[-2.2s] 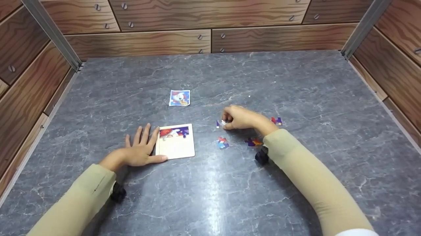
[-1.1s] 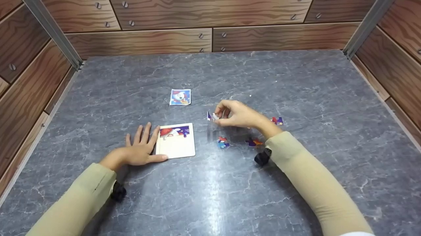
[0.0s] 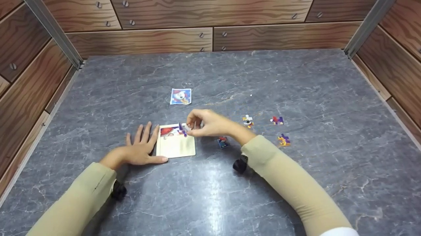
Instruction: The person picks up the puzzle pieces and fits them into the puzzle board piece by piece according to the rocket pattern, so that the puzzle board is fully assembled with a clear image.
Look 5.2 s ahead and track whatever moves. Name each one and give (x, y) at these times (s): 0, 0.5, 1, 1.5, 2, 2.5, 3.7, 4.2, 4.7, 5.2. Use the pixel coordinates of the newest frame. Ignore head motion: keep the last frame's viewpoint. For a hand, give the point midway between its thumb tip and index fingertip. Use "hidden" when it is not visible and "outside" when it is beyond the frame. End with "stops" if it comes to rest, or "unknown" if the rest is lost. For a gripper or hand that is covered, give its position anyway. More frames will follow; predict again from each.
purple and white puzzle piece: (184, 129) (170, 133) (168, 136) stops
right hand: (196, 133) (182, 137) (180, 140) (179, 141) (176, 142) (177, 138) (212, 123) (232, 119) (247, 119) (254, 124)

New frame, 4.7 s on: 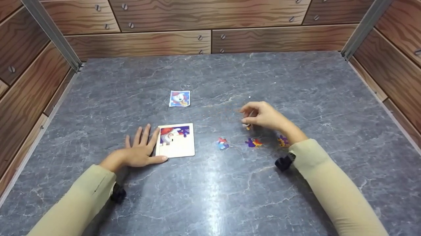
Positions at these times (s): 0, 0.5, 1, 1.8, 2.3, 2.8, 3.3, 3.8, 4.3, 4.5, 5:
white, black and orange puzzle piece: (247, 125) (247, 122) (247, 123) (245, 123) (245, 117) (241, 114) (234, 114) (223, 118) (213, 120) (207, 123) (190, 130)
right hand: (246, 121) (253, 125) (254, 128) (253, 128) (252, 124) (248, 121) (242, 121) (232, 123) (222, 125) (216, 129) (201, 134)

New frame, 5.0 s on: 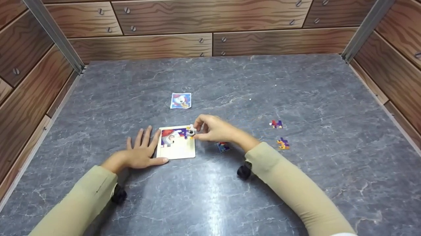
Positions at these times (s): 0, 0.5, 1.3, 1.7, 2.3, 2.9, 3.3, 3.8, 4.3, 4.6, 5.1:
white, black and orange puzzle piece: (191, 132) (180, 134) (176, 141) stops
right hand: (202, 136) (192, 138) (188, 145) (184, 143) (184, 141) (199, 136) (213, 132) (237, 124) (260, 120) (274, 120) (282, 125)

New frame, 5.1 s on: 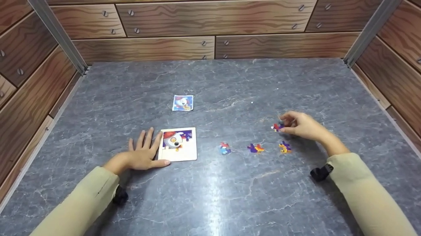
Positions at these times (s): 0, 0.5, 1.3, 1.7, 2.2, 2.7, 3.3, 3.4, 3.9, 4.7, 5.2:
red and purple puzzle piece: (278, 127) (278, 127) (278, 128) (273, 122) (260, 123) (246, 124) (225, 129) (220, 130) (203, 135) (190, 141) (187, 142)
right hand: (284, 128) (285, 129) (287, 132) (282, 129) (269, 129) (256, 132) (236, 135) (232, 136) (215, 140) (202, 145) (199, 147)

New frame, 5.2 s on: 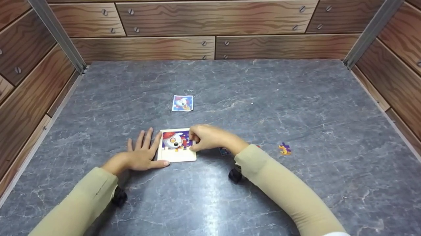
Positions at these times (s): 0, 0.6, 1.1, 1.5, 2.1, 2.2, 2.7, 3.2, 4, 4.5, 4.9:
light blue and red puzzle piece: (224, 151) (224, 151) (224, 151) (224, 151) (224, 151) (224, 151) (225, 150) (225, 149) (217, 144) (207, 143) (197, 145)
right hand: (198, 147) (193, 148) (199, 144) (213, 140) (231, 145) (231, 147) (232, 153) (233, 153) (227, 148) (217, 147) (207, 149)

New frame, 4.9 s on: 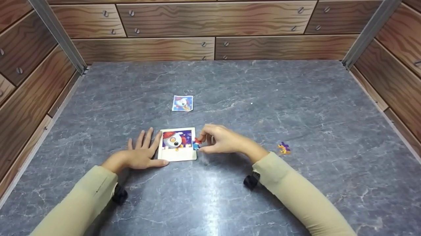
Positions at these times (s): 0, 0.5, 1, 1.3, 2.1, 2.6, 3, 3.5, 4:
light blue and red puzzle piece: (197, 144) (186, 147) (171, 151) (169, 150) (168, 153) stops
right hand: (207, 149) (195, 150) (182, 154) (180, 153) (178, 155) (179, 154) (176, 154) (177, 156) (179, 149)

